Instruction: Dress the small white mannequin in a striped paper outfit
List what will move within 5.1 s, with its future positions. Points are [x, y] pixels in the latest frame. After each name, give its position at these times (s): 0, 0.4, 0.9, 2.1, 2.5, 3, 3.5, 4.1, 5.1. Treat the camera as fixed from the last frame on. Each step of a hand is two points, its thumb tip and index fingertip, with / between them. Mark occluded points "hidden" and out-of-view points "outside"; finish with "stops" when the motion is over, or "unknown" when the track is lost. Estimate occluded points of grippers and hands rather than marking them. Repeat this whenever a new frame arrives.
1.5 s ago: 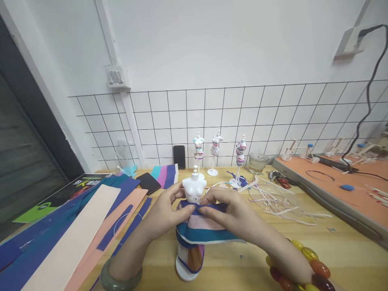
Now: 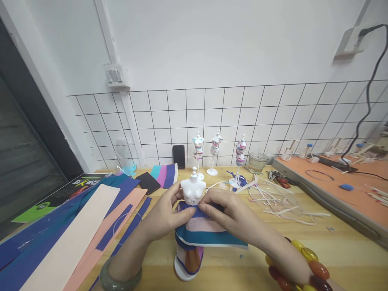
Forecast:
blue, pink and teal striped paper strip: [205, 226] [205, 227] [204, 225] [202, 225] [201, 223] [201, 222] [200, 222] [200, 222] [199, 231]
left hand: [196, 208]/[198, 190] [196, 208]/[200, 188] [196, 209]/[201, 185] [202, 207]/[201, 193] [197, 204]/[197, 190] [192, 201]/[182, 169] [192, 200]/[186, 171] [194, 202]/[188, 171] [191, 207]/[186, 172]
right hand: [201, 205]/[201, 213] [200, 214]/[196, 216] [200, 208]/[201, 210] [200, 205]/[202, 209] [200, 206]/[201, 209] [199, 206]/[200, 210] [198, 207]/[201, 212] [198, 205]/[200, 211] [197, 219]/[200, 223]

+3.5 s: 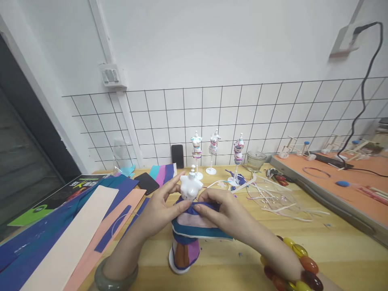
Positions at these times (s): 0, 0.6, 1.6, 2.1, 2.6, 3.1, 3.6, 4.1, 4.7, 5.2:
blue, pink and teal striped paper strip: [198, 221] [198, 221] [197, 231] [200, 226] [202, 232] [198, 224] stops
left hand: [190, 200]/[184, 171] [192, 202]/[186, 170] [189, 207]/[184, 171] [190, 204]/[185, 172] [190, 206]/[185, 172] [190, 208]/[186, 173] [190, 208]/[185, 173] [191, 209]/[185, 173] [194, 205]/[196, 183] [190, 204]/[188, 177]
right hand: [197, 206]/[200, 212] [197, 205]/[199, 211] [196, 219]/[199, 223] [197, 207]/[197, 215] [196, 214]/[194, 219] [197, 210]/[198, 215] [196, 207]/[198, 211] [195, 207]/[198, 212] [195, 207]/[193, 212] [195, 208]/[192, 213]

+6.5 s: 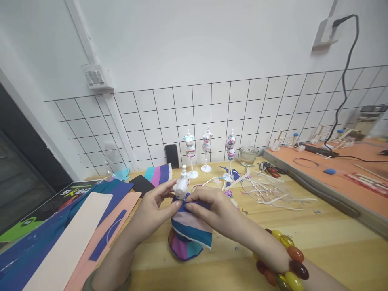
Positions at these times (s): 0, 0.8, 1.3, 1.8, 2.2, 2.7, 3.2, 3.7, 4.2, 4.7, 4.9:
left hand: [181, 200]/[181, 179] [184, 203]/[184, 177] [187, 203]/[184, 179] [180, 198]/[180, 178] [180, 197]/[179, 176] [179, 199]/[180, 178] [183, 204]/[187, 191] [184, 204]/[181, 189] [185, 204]/[183, 185] [188, 207]/[186, 190] [189, 208]/[186, 193]
right hand: [188, 205]/[183, 209] [188, 201]/[188, 205] [189, 202]/[189, 204] [184, 206]/[183, 208] [186, 209]/[185, 214] [194, 199]/[191, 202] [192, 204]/[190, 209] [194, 202]/[194, 208] [199, 207]/[194, 200] [198, 209]/[201, 218] [198, 211]/[201, 220]

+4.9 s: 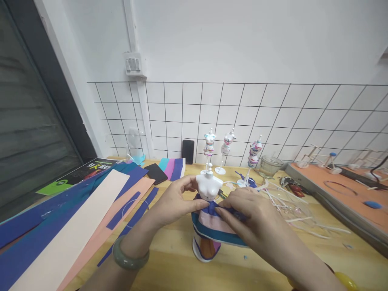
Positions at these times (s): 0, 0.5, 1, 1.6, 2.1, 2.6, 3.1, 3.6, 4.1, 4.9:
blue, pink and teal striped paper strip: [216, 223] [216, 223] [217, 224] [215, 221] [215, 220] [214, 216] [213, 215] [212, 215] [214, 214] [217, 218]
left hand: [209, 203]/[207, 188] [208, 202]/[208, 186] [210, 203]/[209, 192] [210, 203]/[211, 190] [212, 200]/[210, 186] [211, 200]/[200, 162] [206, 198]/[195, 161] [204, 198]/[196, 162] [204, 200]/[198, 164] [208, 204]/[203, 167]
right hand: [219, 208]/[220, 218] [220, 209]/[217, 219] [218, 207]/[215, 214] [216, 203]/[217, 211] [213, 203]/[212, 208] [214, 200]/[212, 205] [216, 201]/[211, 206] [213, 206]/[208, 210] [211, 203]/[211, 207] [212, 203]/[213, 207]

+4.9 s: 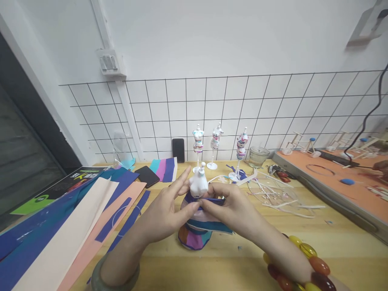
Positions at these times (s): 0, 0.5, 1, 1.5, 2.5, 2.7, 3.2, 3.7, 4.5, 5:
small white mannequin with colorful skirt: [196, 209] [196, 208] [195, 207] [195, 207] [195, 207] [194, 206] [189, 218] [188, 222] [185, 217] [197, 219]
blue, pink and teal striped paper strip: [206, 216] [205, 213] [205, 212] [204, 212] [201, 209] [200, 207] [188, 195] [185, 199] [186, 197] [204, 219]
left hand: [197, 203]/[190, 165] [194, 196]/[196, 167] [193, 196]/[192, 166] [193, 194]/[192, 165] [196, 193]/[195, 166] [192, 190]/[191, 165] [180, 175]/[167, 160] [182, 180]/[167, 164] [182, 179]/[167, 159] [195, 193]/[187, 163]
right hand: [201, 201]/[202, 206] [200, 199]/[198, 204] [201, 198]/[198, 201] [200, 197]/[195, 201] [199, 195]/[197, 197] [199, 193]/[196, 187] [201, 204]/[192, 198] [198, 213]/[188, 212] [196, 215]/[188, 214] [199, 198]/[202, 201]

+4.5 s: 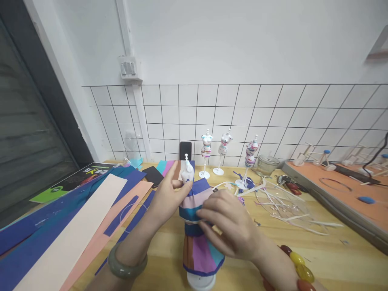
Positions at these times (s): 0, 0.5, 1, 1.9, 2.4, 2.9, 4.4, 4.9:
small white mannequin with colorful skirt: [195, 218] [206, 222] stops
blue, pink and teal striped paper strip: [196, 200] [213, 222] [212, 223] [211, 220] stops
left hand: [193, 181]/[177, 161] [205, 196]/[197, 166] [208, 198]/[217, 187] [204, 199]/[207, 182] [205, 199]/[206, 182] [206, 200]/[205, 182] [205, 203]/[216, 188] [204, 201]/[215, 187]
right hand: [206, 218]/[198, 216] [208, 201]/[211, 204] [210, 202]/[210, 207] [212, 199]/[209, 205] [212, 203]/[208, 209] [210, 206]/[211, 208] [211, 204]/[212, 208] [210, 201]/[213, 207]

